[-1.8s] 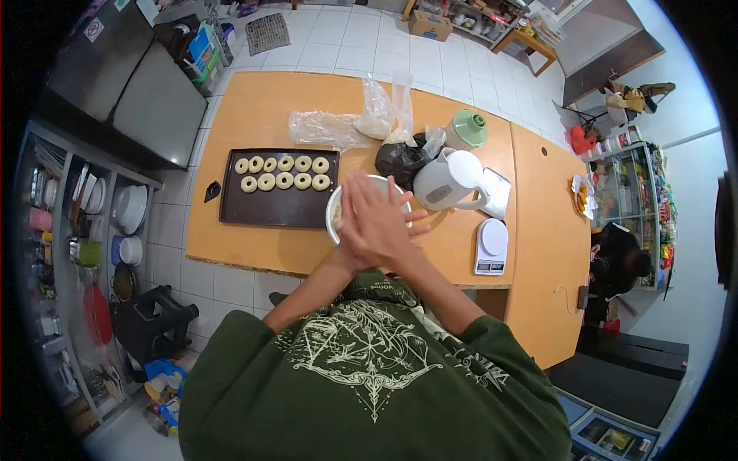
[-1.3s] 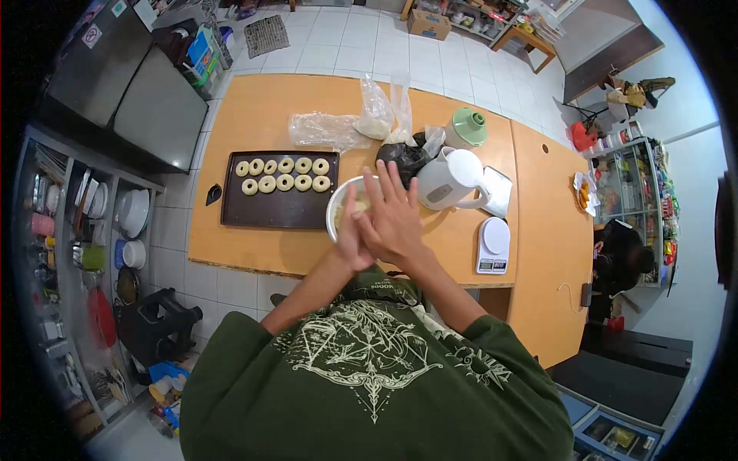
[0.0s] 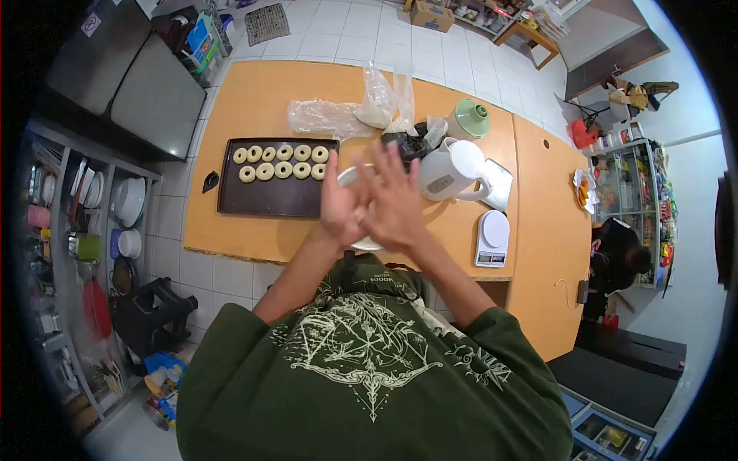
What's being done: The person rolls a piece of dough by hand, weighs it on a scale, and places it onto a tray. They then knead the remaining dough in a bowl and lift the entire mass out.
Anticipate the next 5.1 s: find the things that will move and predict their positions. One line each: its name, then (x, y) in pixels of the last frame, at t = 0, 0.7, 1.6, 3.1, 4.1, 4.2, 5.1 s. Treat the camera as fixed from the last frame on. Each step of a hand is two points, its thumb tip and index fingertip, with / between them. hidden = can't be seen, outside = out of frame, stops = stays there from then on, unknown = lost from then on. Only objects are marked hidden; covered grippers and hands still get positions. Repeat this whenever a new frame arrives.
left hand: (335, 155)/(394, 155) (337, 155)/(375, 146) (375, 184)/(433, 195) (506, 214)/(500, 219) (502, 213)/(501, 218) (502, 212)/(500, 217) (494, 210)/(492, 215)
right hand: (346, 210)/(359, 154) (352, 202)/(345, 158) (398, 218)/(413, 178) (502, 226)/(507, 221) (519, 244)/(519, 241) (518, 243)/(518, 240) (501, 229)/(507, 222)

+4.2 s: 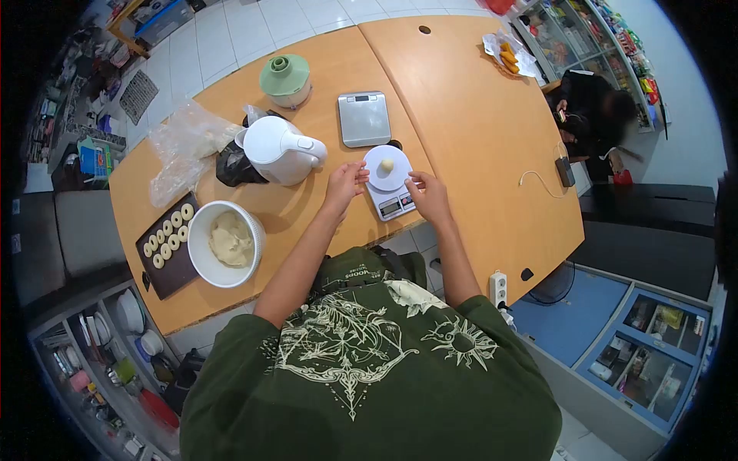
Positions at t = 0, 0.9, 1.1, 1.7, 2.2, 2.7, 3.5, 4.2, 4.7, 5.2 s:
small dough ball: (386, 166) (387, 166) (383, 167) (266, 210) (182, 264) (174, 281) stops
white mixing bowl: (225, 243) (225, 243) (225, 243) (225, 243) (225, 243) (225, 243) (225, 243) (226, 242) (237, 237) (256, 241)
large dough mass: (232, 239) (232, 239) (232, 239) (232, 239) (232, 239) (232, 239) (232, 239) (239, 246) (246, 239) (249, 253)
left hand: (356, 160)/(365, 162) (337, 168)/(347, 170) (342, 173)/(351, 174) (255, 211)/(263, 200) (176, 269)/(177, 258) (166, 290)/(169, 283) (162, 287)/(166, 283) (193, 246)/(192, 238) (191, 225)/(189, 227) (207, 227)/(206, 231)
right hand: (406, 180)/(411, 172) (385, 169)/(390, 156) (379, 172)/(385, 157) (261, 220)/(257, 200) (173, 277)/(168, 263) (168, 289)/(164, 280) (166, 292)/(161, 284) (217, 242)/(213, 223) (221, 229)/(226, 209) (233, 265)/(236, 256)

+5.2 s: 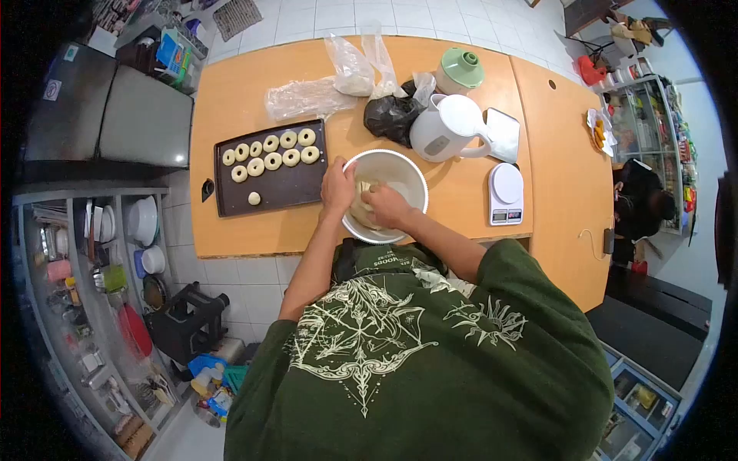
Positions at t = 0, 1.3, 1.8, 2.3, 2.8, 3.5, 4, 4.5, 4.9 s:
white mixing bowl: (383, 196) (388, 205) (389, 204) (391, 202) (393, 203) (396, 202) (395, 201) (390, 183) (387, 180)
large dough mass: (368, 205) (378, 217) (376, 219) (378, 211) (384, 213) (384, 217) (388, 207) (378, 193) (371, 194)
left hand: (353, 160)/(345, 164) (363, 166)/(355, 171) (361, 166)/(353, 172) (363, 163)/(355, 169) (371, 163)/(364, 166) (368, 161)/(359, 168) (368, 161)/(359, 170) (354, 150)/(347, 161) (350, 147)/(344, 159)
right hand: (365, 209)/(370, 202) (362, 189)/(367, 186) (385, 236)/(388, 233) (368, 204)/(375, 203) (366, 183)/(368, 184) (393, 222)/(393, 221) (373, 204)/(377, 203) (386, 177)/(394, 175) (375, 194)/(377, 182)

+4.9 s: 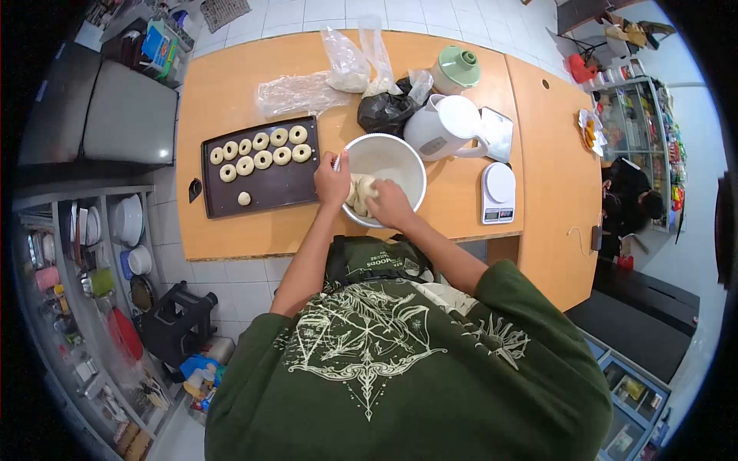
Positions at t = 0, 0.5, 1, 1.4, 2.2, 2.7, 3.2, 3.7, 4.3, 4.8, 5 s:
right hand: (370, 195)/(372, 183) (352, 194)/(355, 194) (357, 191)/(361, 190) (358, 162)/(360, 163) (361, 208)/(366, 208) (343, 190)/(345, 188) (347, 166)/(352, 166) (377, 208)/(382, 206) (348, 177)/(352, 176) (371, 170)/(380, 170) (363, 182)/(370, 169)

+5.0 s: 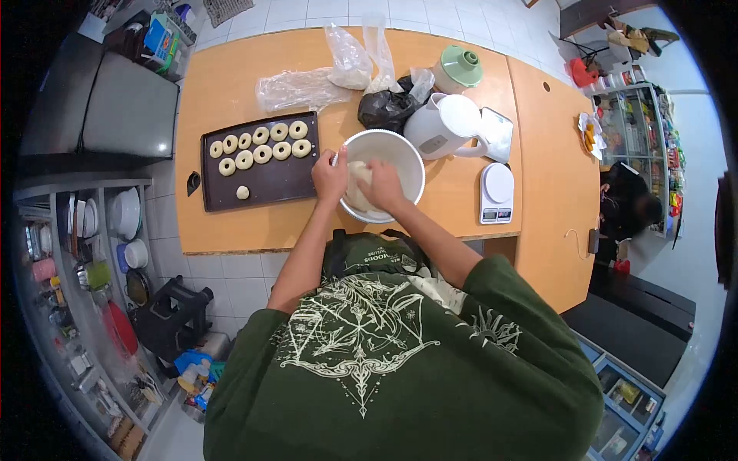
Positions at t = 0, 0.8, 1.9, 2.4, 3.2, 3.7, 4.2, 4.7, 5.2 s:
large dough mass: (362, 187) (363, 185) (365, 204) (361, 197) (364, 199) (363, 204) (362, 197) (367, 202) (372, 211)
right hand: (362, 178)/(369, 166) (341, 181)/(346, 177) (385, 211)/(382, 209) (364, 195)/(364, 195) (364, 177)/(364, 169) (371, 215)/(372, 213) (350, 199)/(356, 197) (349, 174)/(353, 171) (389, 222)/(386, 216)

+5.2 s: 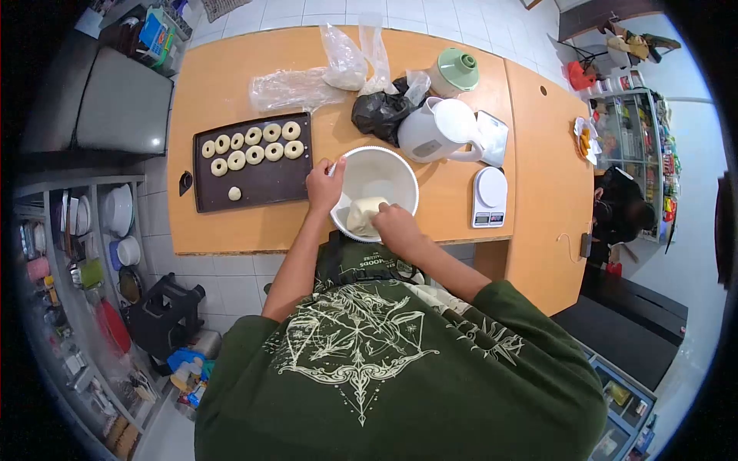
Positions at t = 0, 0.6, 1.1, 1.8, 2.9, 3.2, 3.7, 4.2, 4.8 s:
large dough mass: (364, 216) (360, 202) (363, 195) (361, 194) (368, 190) (364, 195) (364, 204) (360, 190) (361, 189)
right hand: (381, 226)/(378, 221) (346, 196)/(349, 195) (364, 174)/(379, 172) (354, 202)/(357, 201) (377, 167)/(386, 165) (359, 171)/(368, 160) (377, 217)/(379, 216) (338, 178)/(341, 176) (345, 190)/(346, 199)

